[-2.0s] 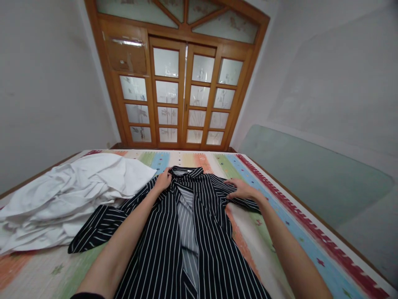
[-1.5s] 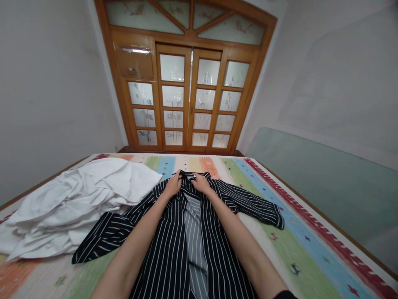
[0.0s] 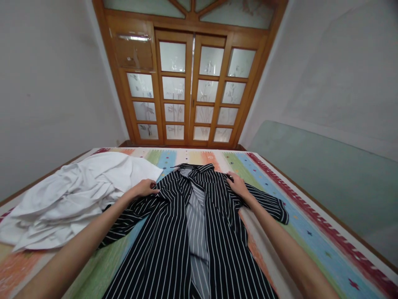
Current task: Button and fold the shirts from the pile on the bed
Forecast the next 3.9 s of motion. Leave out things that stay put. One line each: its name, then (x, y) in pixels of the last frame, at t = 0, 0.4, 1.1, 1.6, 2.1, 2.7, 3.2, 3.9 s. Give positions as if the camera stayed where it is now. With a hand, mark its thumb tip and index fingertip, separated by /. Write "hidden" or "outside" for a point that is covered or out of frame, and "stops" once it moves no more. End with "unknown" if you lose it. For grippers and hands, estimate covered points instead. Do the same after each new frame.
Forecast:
black shirt with white stripes: (193, 221) (193, 219) (194, 220) (191, 227) (187, 230) (188, 224) (187, 218) (187, 218)
left hand: (159, 191)/(156, 190) (154, 165)/(152, 165) outside/(136, 294) outside (170, 259)/(157, 268) (181, 174)/(176, 171) (184, 177)/(188, 175) (189, 187)/(187, 178)
right hand: (227, 179)/(224, 174) (235, 188)/(235, 181) (222, 259)/(218, 246) (206, 271)/(206, 276) outside outside (192, 183)/(191, 186) (193, 173)/(191, 173)

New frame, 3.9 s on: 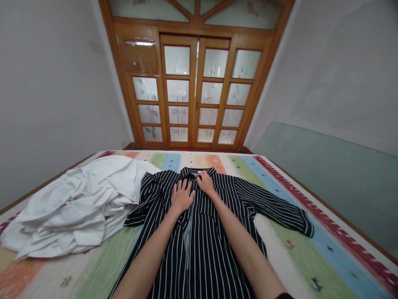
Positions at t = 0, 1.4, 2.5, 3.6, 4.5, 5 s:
left hand: (194, 192)/(192, 182) (195, 177)/(197, 175) (196, 175)/(197, 177) (197, 178)/(197, 176) stops

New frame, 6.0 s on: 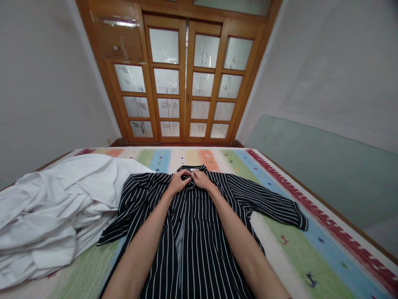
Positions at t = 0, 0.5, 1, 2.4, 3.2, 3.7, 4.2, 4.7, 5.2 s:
left hand: (190, 179)/(191, 176) (191, 179)/(189, 172) (190, 179)/(186, 175) (187, 184)/(191, 186) (188, 181)/(188, 183) (189, 180)/(188, 181) (188, 180)/(188, 182) (187, 181)/(185, 177) (186, 183)/(183, 179)
right hand: (192, 175)/(191, 178) (192, 175)/(192, 178) (191, 174)/(191, 177) (192, 181)/(190, 183) (190, 181)/(189, 183) (189, 182)/(189, 183) (188, 183)/(189, 183) (188, 182)/(189, 183) (191, 180)/(189, 182)

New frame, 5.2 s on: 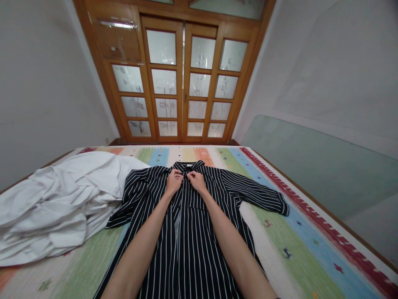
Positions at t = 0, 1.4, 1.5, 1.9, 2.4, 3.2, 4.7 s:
black shirt with white stripes: (183, 218) (183, 223) (184, 223) (184, 222) (183, 223) (183, 223) (183, 227)
left hand: (183, 177)/(180, 174) (180, 190)/(186, 190) (183, 190)/(186, 190) (184, 190)/(186, 191) (183, 189)/(184, 190) (183, 189)/(183, 188) (177, 208)/(182, 209)
right hand: (187, 175)/(186, 177) (186, 190)/(186, 193) (187, 190)/(186, 193) (188, 189)/(186, 192) (185, 192)/(185, 191) (186, 191)/(185, 191) (181, 208)/(184, 211)

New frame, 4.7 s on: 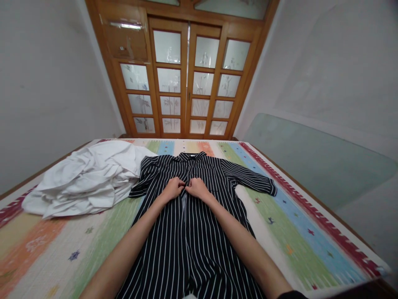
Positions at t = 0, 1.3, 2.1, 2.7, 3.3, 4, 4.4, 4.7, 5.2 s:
left hand: (182, 187)/(186, 188) (190, 183)/(190, 185) (188, 182)/(189, 183) (188, 183)/(188, 181) (185, 186)/(182, 181) (160, 193)/(161, 186) (190, 210)/(185, 209) (187, 204)/(186, 207) (185, 199)/(187, 199)
right hand: (186, 187)/(188, 190) (191, 183)/(190, 184) (190, 184)/(190, 185) (189, 185)/(189, 185) (193, 184)/(191, 186) (224, 184)/(225, 177) (204, 200)/(203, 200) (192, 198)/(195, 198) (196, 194)/(197, 198)

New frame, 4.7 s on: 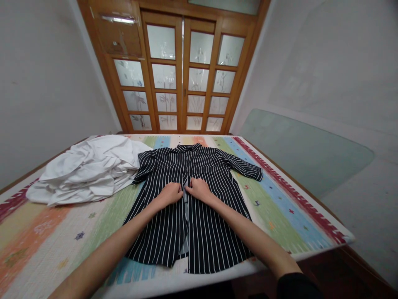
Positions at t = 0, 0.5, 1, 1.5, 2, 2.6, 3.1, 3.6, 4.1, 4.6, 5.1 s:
left hand: (182, 192)/(181, 194) (179, 187)/(182, 187) (182, 185)/(181, 184) (179, 187)/(181, 189) (187, 182)/(188, 183) (191, 183)/(189, 186) (191, 183)/(188, 183) (191, 183)/(189, 187) (188, 184)/(188, 185) (184, 203)/(186, 205) (184, 203)/(187, 204)
right hand: (186, 186)/(190, 187) (190, 183)/(191, 186) (193, 185)/(193, 185) (192, 185)/(189, 185) (191, 184)/(192, 182) (192, 184)/(193, 181) (191, 184)/(192, 181) (191, 185)/(191, 183) (192, 182)/(191, 184) (188, 203)/(193, 206) (190, 204)/(192, 205)

